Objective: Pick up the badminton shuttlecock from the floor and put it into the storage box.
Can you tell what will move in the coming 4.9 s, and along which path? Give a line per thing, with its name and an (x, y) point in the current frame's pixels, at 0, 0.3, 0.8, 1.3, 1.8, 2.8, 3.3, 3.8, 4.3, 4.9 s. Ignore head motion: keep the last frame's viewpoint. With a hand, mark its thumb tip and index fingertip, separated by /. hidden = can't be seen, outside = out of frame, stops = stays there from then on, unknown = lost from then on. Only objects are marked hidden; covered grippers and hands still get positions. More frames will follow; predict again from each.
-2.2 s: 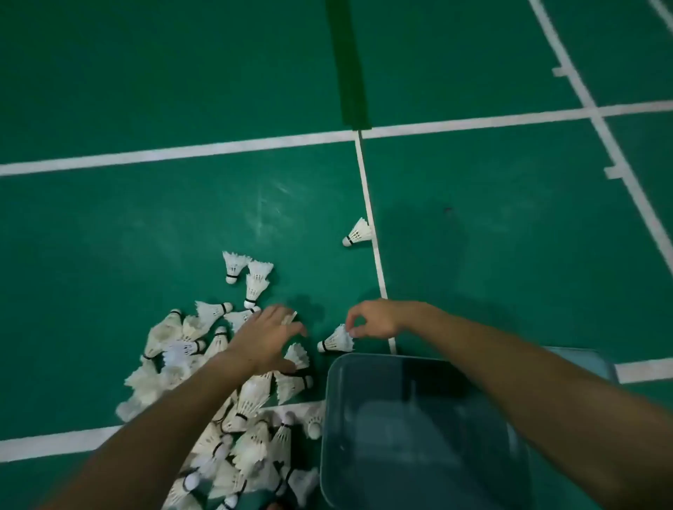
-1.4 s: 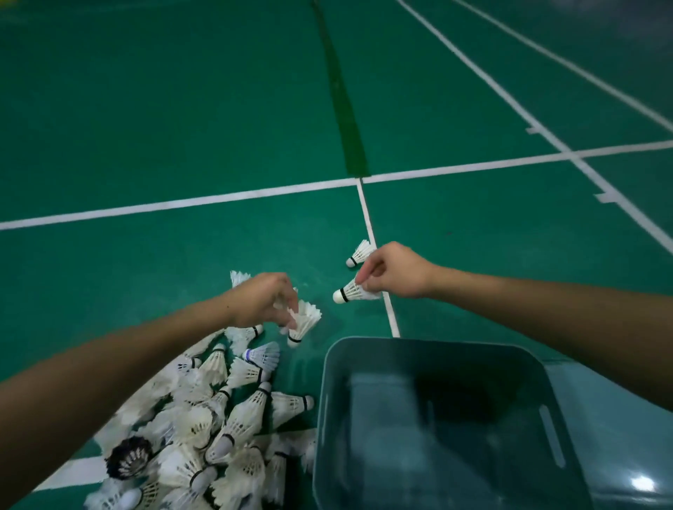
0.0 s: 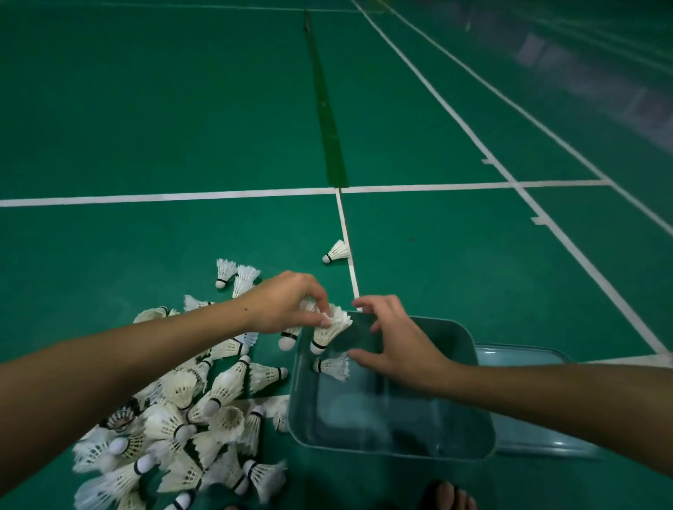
white feather shuttlecock: (330, 329) (366, 353) (359, 367) (349, 367) hidden hidden hidden hidden hidden hidden
white feather shuttlecock: (292, 332) (316, 338) (333, 330) (340, 341) (368, 362) (364, 360) hidden hidden hidden hidden
white feather shuttlecock: (265, 375) (265, 375) (265, 375) (265, 375) (265, 375) (265, 375) (265, 375) (265, 375) (264, 361) (395, 349)
white feather shuttlecock: (233, 376) (233, 376) (233, 376) (233, 376) (233, 376) (233, 376) (233, 376) (233, 366) (233, 355) (339, 317)
white feather shuttlecock: (206, 406) (206, 406) (206, 406) (206, 406) (206, 406) (206, 406) (206, 406) (213, 399) (220, 393) (308, 367)
left hand: (334, 323)/(328, 317) (351, 328)/(348, 294) (353, 344)/(342, 333) (341, 363)/(348, 321) (368, 381)/(358, 360) (364, 360)/(356, 341) (186, 389)/(179, 389) (242, 377)/(225, 365) (243, 371)/(227, 359) (345, 343)/(331, 308)
right hand: (350, 356)/(354, 312) (368, 355)/(383, 352) (365, 370)/(366, 369) (357, 374)/(365, 380) (378, 367)/(383, 367) (381, 370)/(377, 362) (249, 371)/(241, 371) (265, 367)/(247, 378) (268, 358)/(261, 351) (402, 350)/(412, 343)

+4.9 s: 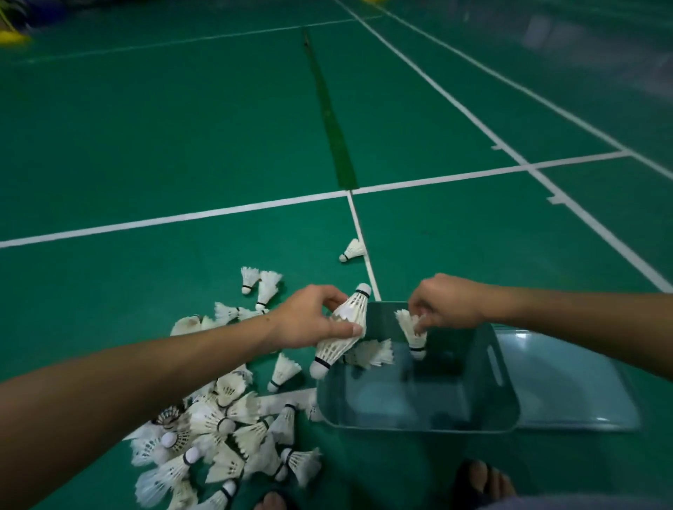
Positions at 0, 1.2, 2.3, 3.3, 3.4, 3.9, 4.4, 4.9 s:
white feather shuttlecock: (412, 332) (396, 349) (397, 346) hidden hidden hidden hidden hidden
white feather shuttlecock: (355, 305) (375, 349) (423, 356) (407, 352) (407, 352) (407, 352) hidden hidden
white feather shuttlecock: (330, 353) (344, 389) (364, 387) (374, 365) (384, 370) (437, 351) (422, 356) (421, 356)
left hand: (362, 326)/(347, 298) (381, 374)/(367, 350) (374, 373)/(366, 373) (369, 358)/(370, 359) (380, 361)/(380, 360) (381, 379)/(370, 348) (384, 382)/(372, 352) (383, 355)/(378, 343)
right hand: (418, 332)/(427, 324) (408, 349)/(412, 348) (423, 351)/(430, 361) (400, 368)/(393, 349) (394, 377)/(390, 359) (444, 347)/(454, 352) (430, 355)/(436, 356) (432, 346)/(437, 351)

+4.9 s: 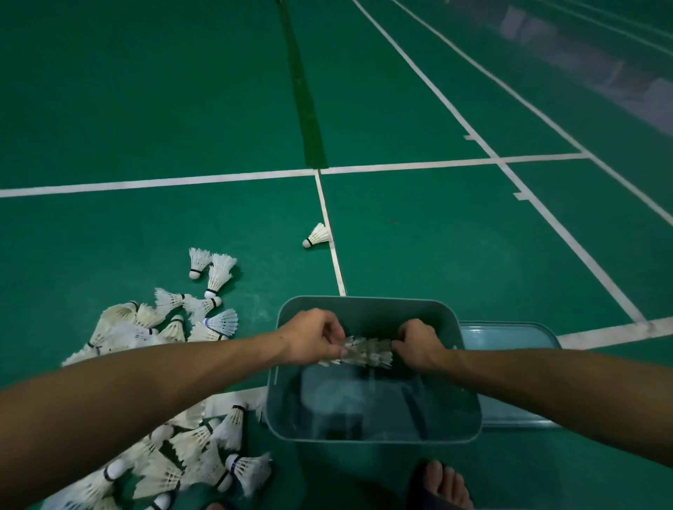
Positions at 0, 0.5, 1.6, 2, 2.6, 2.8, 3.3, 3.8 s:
white feather shuttlecock: hidden (210, 374) (207, 358) (298, 309) (410, 360) (407, 353) (400, 356) (400, 355)
white feather shuttlecock: hidden hidden (188, 390) (261, 359) (340, 366) stops
white feather shuttlecock: hidden hidden (169, 395) (234, 361) (316, 367) (315, 369) (315, 367) (319, 371)
left hand: (344, 356)/(339, 342) (163, 388)/(156, 388) (173, 396)/(171, 386) (246, 362)/(241, 349) (333, 365)/(327, 349) (335, 367)/(329, 350) (333, 366)/(328, 350) (339, 370)/(330, 354)
right hand: (396, 344)/(401, 348) (256, 371)/(258, 374) (227, 338)/(215, 349) (339, 280)/(304, 302) (417, 349)/(421, 354) (422, 344)/(423, 354) (418, 355)/(407, 361) (416, 338)/(407, 349)

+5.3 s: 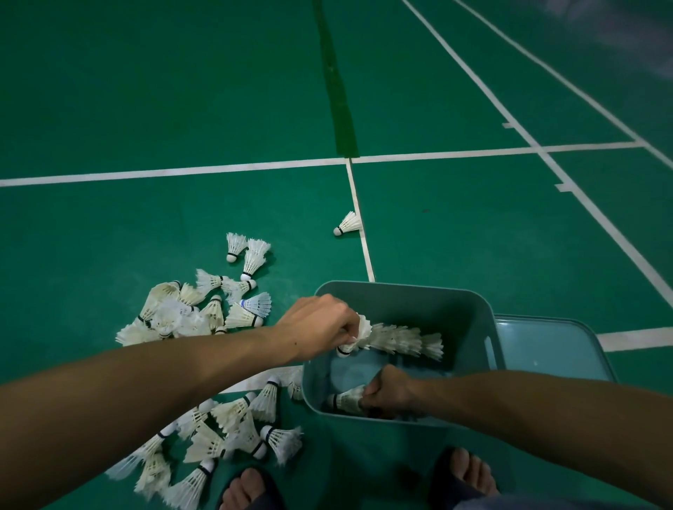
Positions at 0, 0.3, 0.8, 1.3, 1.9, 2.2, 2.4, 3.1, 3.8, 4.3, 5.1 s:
white feather shuttlecock: (356, 335) (360, 335) (395, 374) (371, 401) (367, 403) (367, 403) (367, 403) (367, 403) (367, 403) (367, 403) hidden
blue-banded white shuttlecock: (256, 305) (256, 305) (256, 305) (256, 305) (256, 305) (256, 305) (256, 305) (254, 301) (402, 328) (403, 406) (382, 401)
white feather shuttlecock: (242, 318) (242, 318) (242, 318) (242, 318) (242, 318) (242, 318) (242, 318) (249, 324) (346, 332) (378, 360) (361, 354)
white feather shuttlecock: hidden hidden hidden hidden hidden (211, 349) (211, 349) (235, 337) (333, 347) (367, 369) (345, 369)
left hand: (351, 333)/(352, 331) (344, 343)/(348, 340) (371, 374)/(368, 360) (357, 386)/(345, 391) (293, 309)/(285, 317) (206, 329)/(197, 330) (207, 354)/(208, 332) (236, 318)/(243, 311) (336, 318)/(338, 305) (371, 346)/(373, 333) (350, 349)/(357, 336)
right hand: (368, 401)/(374, 400) (370, 365)/(373, 334) (405, 378)/(412, 377) (388, 403)/(387, 408) (364, 354)/(366, 356) (268, 335)/(271, 335) (246, 301)/(247, 306) (262, 302)/(255, 299) (412, 324)/(398, 312) (418, 402)/(414, 398) (379, 350)/(372, 316)

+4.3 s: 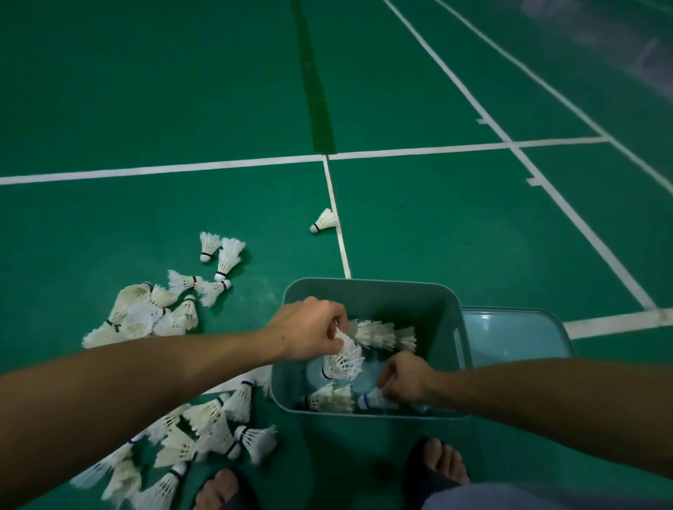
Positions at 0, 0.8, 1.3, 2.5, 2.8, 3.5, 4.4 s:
blue-banded white shuttlecock: (375, 400) (353, 396) (353, 396) hidden hidden hidden hidden
white feather shuttlecock: (348, 355) (332, 350) (346, 369) (364, 394) (363, 401) hidden hidden
white feather shuttlecock: (336, 365) (315, 366) (319, 359) (326, 360) (335, 356) (378, 393) (381, 397)
left hand: (341, 341)/(344, 329) (320, 345)/(328, 332) (332, 340)/(334, 329) (318, 334)/(322, 335) (326, 333)/(326, 332) (349, 399)/(333, 390) (324, 341)/(320, 347)
right hand: (391, 395)/(386, 391) (349, 345)/(343, 312) (353, 368)/(360, 357) (375, 381)/(380, 385) (350, 383)/(341, 356) (393, 387)/(396, 395) (370, 358)/(369, 363)

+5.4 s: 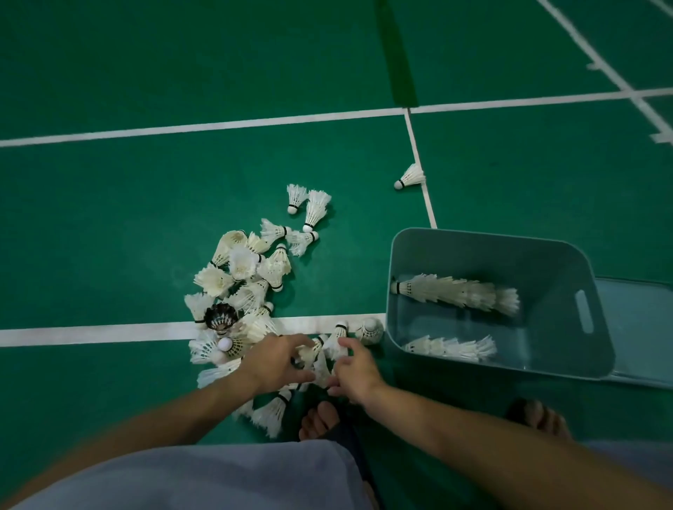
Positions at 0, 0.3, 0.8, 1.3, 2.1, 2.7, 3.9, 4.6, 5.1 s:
white feather shuttlecock: (336, 340) (341, 336) (327, 319) (427, 212) (505, 345) (502, 357) (501, 352) stops
white feather shuttlecock: (310, 351) (319, 347) (300, 320) (392, 231) (474, 284) (469, 281) (444, 319) (411, 317) (429, 310)
white feather shuttlecock: (323, 373) (324, 376) (302, 350) (386, 271) (463, 315) (454, 308) (428, 282) (433, 275) (453, 288)
left hand: (315, 377)/(314, 344) (321, 368)/(318, 361) (297, 335)/(291, 339) (383, 255)/(374, 253) (466, 303)/(457, 299) (456, 298)/(448, 292) (439, 267)/(430, 258) (434, 261)/(429, 259) (433, 280)/(438, 282)
right hand: (342, 370)/(337, 342) (343, 366)/(337, 341) (328, 331)/(329, 327) (443, 216)/(446, 205) (520, 335)/(514, 330) (512, 346)/(514, 340) (448, 315)/(457, 322) (423, 316)/(424, 318) (449, 298)/(450, 280)

